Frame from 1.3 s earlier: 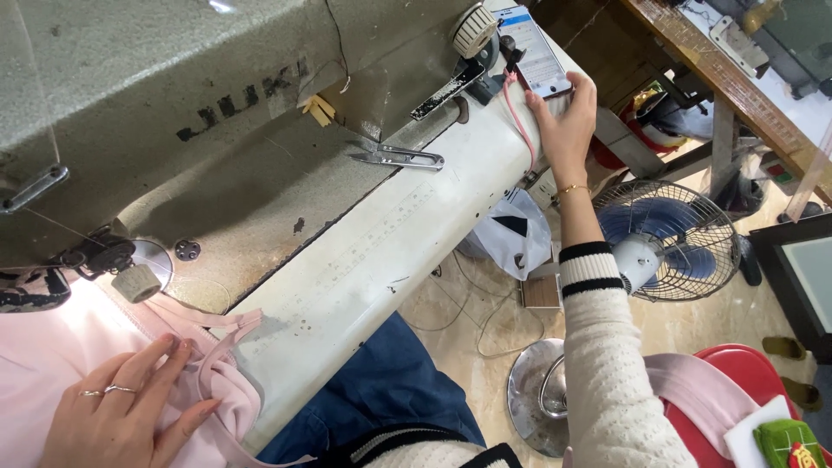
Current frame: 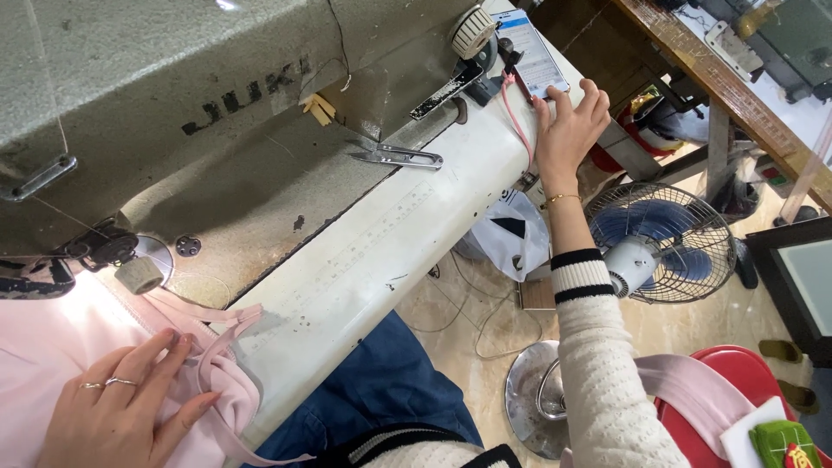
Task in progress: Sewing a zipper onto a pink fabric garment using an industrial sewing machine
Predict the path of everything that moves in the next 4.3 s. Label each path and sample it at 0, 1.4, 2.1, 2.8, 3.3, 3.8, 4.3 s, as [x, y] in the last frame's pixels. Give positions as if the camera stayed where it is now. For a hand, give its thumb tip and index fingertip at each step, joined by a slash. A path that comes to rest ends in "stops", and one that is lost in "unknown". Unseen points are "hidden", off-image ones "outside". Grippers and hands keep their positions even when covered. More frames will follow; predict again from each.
pink fabric garment: [58, 344] outside outside outside outside outside outside
left hand: [215, 395]/[183, 342] [217, 412]/[173, 359] [215, 421]/[174, 388] [226, 399]/[169, 357] [223, 399]/[168, 371] [230, 414]/[193, 364] [224, 406]/[184, 335]
right hand: [538, 93]/[548, 94] [235, 337]/[208, 326] [217, 337]/[201, 336] [216, 349]/[213, 338] [222, 367]/[214, 341] [224, 368]/[220, 337] [214, 381]/[223, 339]

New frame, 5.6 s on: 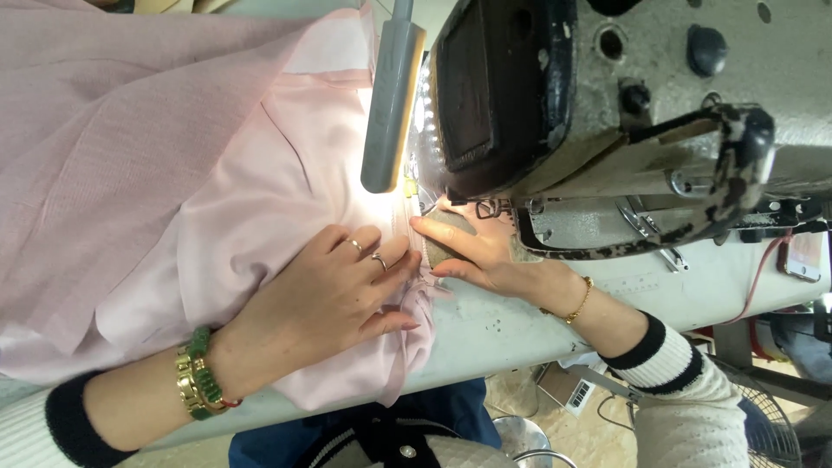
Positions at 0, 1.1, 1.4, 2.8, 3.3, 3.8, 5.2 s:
pink fabric garment: [208, 195] [182, 128] [175, 125] [146, 149] [164, 165] [130, 221] [122, 239]
metal thread snips: [654, 237] [654, 237] [654, 237] [654, 237] [654, 237] [654, 237] [490, 282]
left hand: [419, 330]/[416, 249] [400, 261]/[363, 226] [398, 254]/[359, 221] [405, 257]/[376, 228] [400, 272]/[380, 237] [379, 323]/[353, 261] [358, 302]/[404, 234]
right hand: [440, 269]/[419, 223] [737, 235]/[771, 211] [733, 253]/[749, 225] unknown

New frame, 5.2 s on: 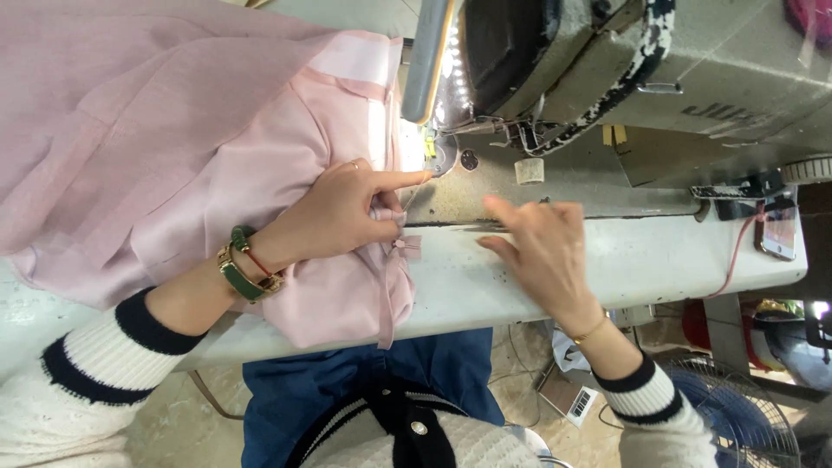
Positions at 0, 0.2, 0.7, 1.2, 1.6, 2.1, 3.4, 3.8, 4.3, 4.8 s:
pink fabric garment: [214, 149] [210, 152] [207, 157] [183, 195] [146, 225] [155, 210] [155, 210] [157, 208] [163, 211] [180, 222]
metal thread snips: [501, 227] [481, 215] [445, 212] [492, 214] [447, 185] [447, 173] [443, 198] [430, 180] [415, 237] [472, 245]
left hand: [391, 230]/[430, 176] [389, 231]/[429, 178] [389, 233]/[429, 179] [360, 328]/[390, 272] [346, 269]/[356, 247] [411, 194]/[411, 165] [408, 139]/[381, 171] [406, 147]/[382, 176] [412, 145]/[384, 176] [414, 237]/[402, 260]
right hand: [493, 226]/[492, 203] [471, 206]/[447, 190] [470, 201]/[431, 193] [477, 210]/[479, 194] [419, 187]/[411, 147] [425, 181]/[427, 178] [423, 206]/[460, 207] [414, 185]/[442, 187] [403, 242]/[393, 221] [461, 230]/[456, 229]

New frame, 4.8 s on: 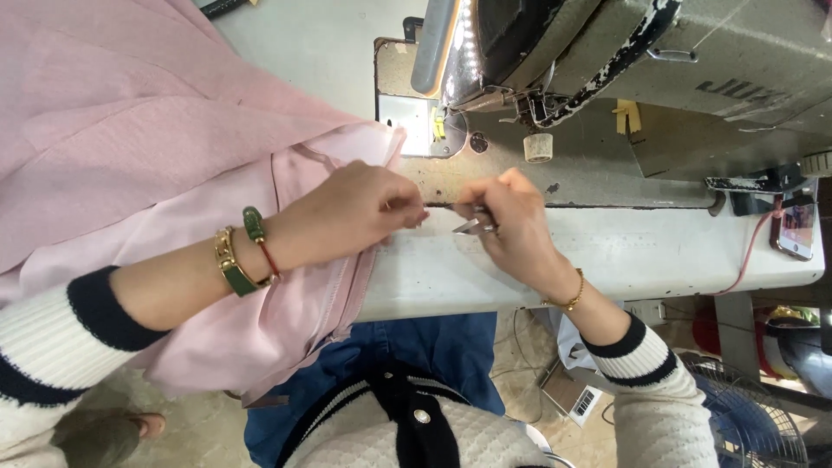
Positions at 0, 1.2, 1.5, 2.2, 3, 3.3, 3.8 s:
metal thread snips: [477, 224] [440, 221] [423, 232] [439, 235] [478, 195] [436, 232] [425, 234]
left hand: [419, 209]/[406, 233] [381, 228]/[393, 210] [385, 240]/[390, 212] [401, 204]/[373, 215] [427, 201]/[434, 198] [426, 189]/[426, 205] [426, 189]/[428, 205]
right hand: [466, 209]/[462, 207] [430, 228]/[414, 204] [424, 229]/[416, 220] [416, 242]/[407, 208] [449, 199]/[451, 187] [443, 237]/[452, 248] [430, 223]/[454, 243]

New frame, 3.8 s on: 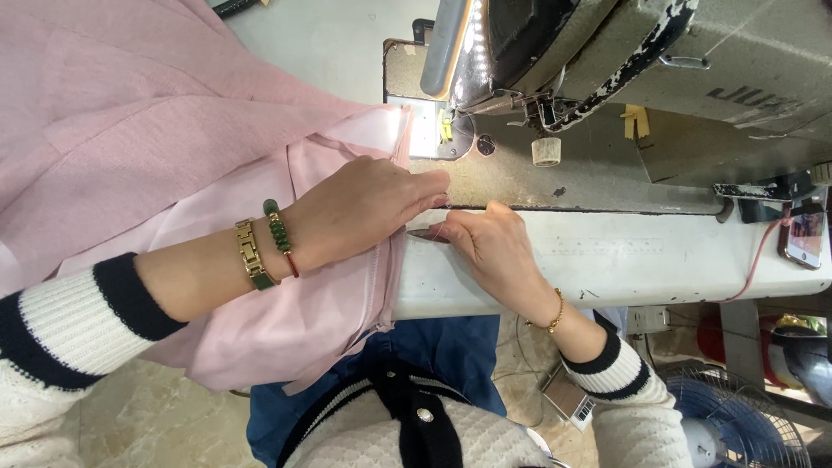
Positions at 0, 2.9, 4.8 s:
pink fabric garment: [202, 182] [128, 132] [128, 132]
metal thread snips: [432, 234] [555, 200] [555, 200]
round pink plastic basket: hidden outside [435, 7]
left hand: [434, 190]/[435, 205] outside [368, 86]/[354, 7]
right hand: [437, 223]/[460, 244] outside [534, 152]/[494, 141]

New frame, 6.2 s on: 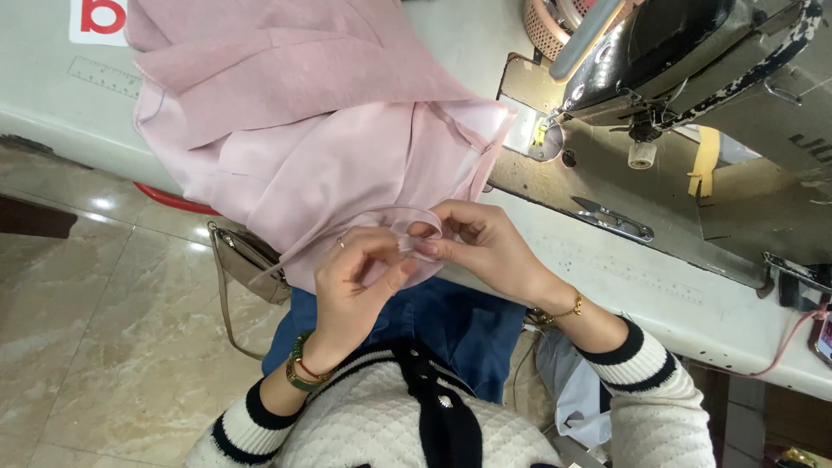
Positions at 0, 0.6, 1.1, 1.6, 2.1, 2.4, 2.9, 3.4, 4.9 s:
pink fabric garment: [318, 130] [317, 132] [316, 132] [318, 128] [315, 128] [318, 128] [314, 130] [317, 137] [298, 129]
left hand: [417, 258]/[405, 245] [405, 249]/[393, 233] [398, 256]/[400, 253] [407, 258]/[416, 255] [373, 271]/[378, 272] [389, 264]/[393, 263] [387, 272]/[394, 277] [266, 321]/[267, 329] [524, 52]/[509, 24]
right hand: [414, 250]/[411, 234] [421, 254]/[404, 254] [419, 270]/[405, 266] [427, 272]/[415, 270] [475, 197]/[464, 198] [407, 258]/[404, 264] [414, 253]/[411, 259] [518, 152]/[516, 160] [438, 191]/[468, 134]

